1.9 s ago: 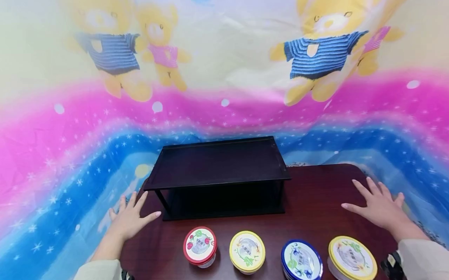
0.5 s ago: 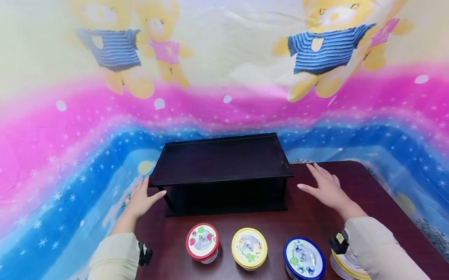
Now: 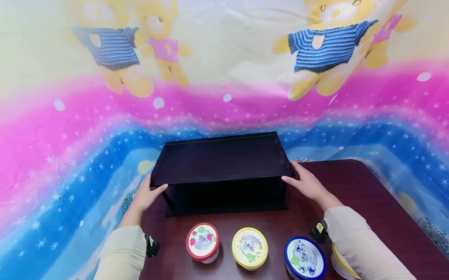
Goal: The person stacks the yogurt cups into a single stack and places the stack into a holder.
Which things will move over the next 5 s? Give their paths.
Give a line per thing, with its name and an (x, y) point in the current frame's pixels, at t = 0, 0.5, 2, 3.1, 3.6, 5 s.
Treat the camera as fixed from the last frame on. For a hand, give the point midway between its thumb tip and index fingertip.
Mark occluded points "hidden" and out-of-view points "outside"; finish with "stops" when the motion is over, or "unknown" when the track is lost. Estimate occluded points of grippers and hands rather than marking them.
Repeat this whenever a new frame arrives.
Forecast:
black two-tier rack: (222, 169) (223, 168) (253, 170) (272, 170) stops
yellow-lidded yogurt cup: (341, 266) (341, 266) (341, 266) (341, 266) (341, 266) (345, 248)
left hand: (159, 177) (159, 176) (187, 179) (206, 179) (199, 192) (197, 242)
right hand: (290, 168) (287, 166) (326, 172) (357, 175) (362, 195) (360, 252)

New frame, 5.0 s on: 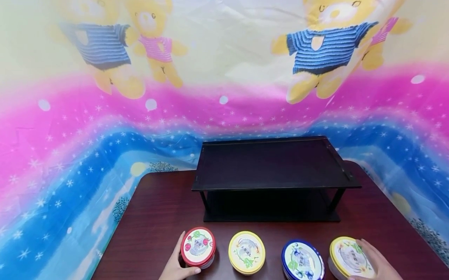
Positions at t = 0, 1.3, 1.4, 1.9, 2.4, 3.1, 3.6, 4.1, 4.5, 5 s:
yellow-lidded yogurt cup: (351, 259) (355, 253) (356, 249) (343, 228) (306, 221) (268, 219) (238, 222) (218, 226) (207, 228) (197, 235)
left hand: (193, 250) (200, 257) stops
right hand: (359, 256) (364, 250) (364, 246) (350, 226) (311, 220) (272, 218) (240, 222) (220, 224) (209, 227) (198, 235)

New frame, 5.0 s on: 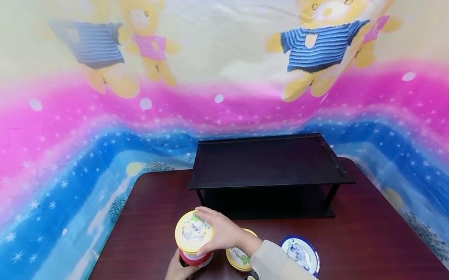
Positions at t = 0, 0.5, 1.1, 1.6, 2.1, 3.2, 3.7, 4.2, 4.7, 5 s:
blue-lidded yogurt cup: (300, 255) (300, 255) (300, 255) (300, 255) (300, 255) (300, 255) (290, 251) (294, 251) stops
right hand: (195, 234) (191, 236) (190, 234) (203, 224) (225, 224) (283, 238) (298, 253) (305, 256) stops

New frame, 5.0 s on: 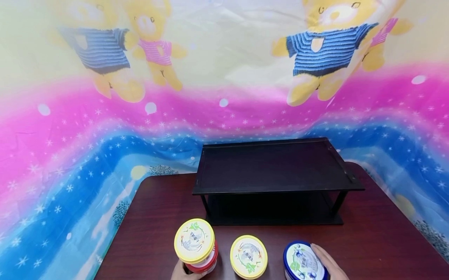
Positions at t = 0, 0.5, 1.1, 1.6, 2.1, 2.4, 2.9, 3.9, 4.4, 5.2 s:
blue-lidded yogurt cup: (304, 263) (298, 254) (280, 241) (269, 228) (242, 224) (226, 224) (207, 223) (189, 224) stops
right hand: (311, 265) (306, 253) (284, 241) (275, 229) (248, 225) (232, 225) (212, 223) (193, 221) (193, 219) (213, 221)

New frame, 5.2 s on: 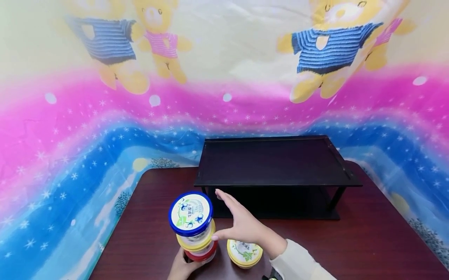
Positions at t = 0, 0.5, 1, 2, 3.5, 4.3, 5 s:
yellow-lidded yogurt cup: (245, 251) (245, 251) (245, 251) (246, 246) (246, 240) (248, 214) (238, 182)
right hand: (215, 212) (230, 225) (240, 237) (248, 247) (251, 241) (255, 214) (245, 183)

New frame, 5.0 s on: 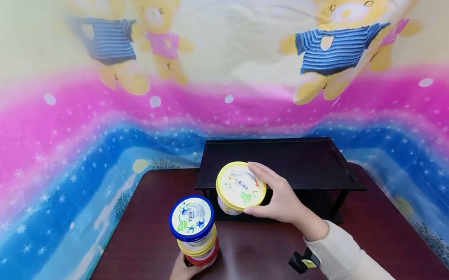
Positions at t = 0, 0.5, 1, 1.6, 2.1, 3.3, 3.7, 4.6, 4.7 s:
yellow-lidded yogurt cup: (241, 187) (220, 179) (199, 189) (187, 198) stops
right hand: (248, 187) (228, 179) (207, 187) (192, 195) (190, 195) (227, 184) (252, 187) (316, 185) (324, 185)

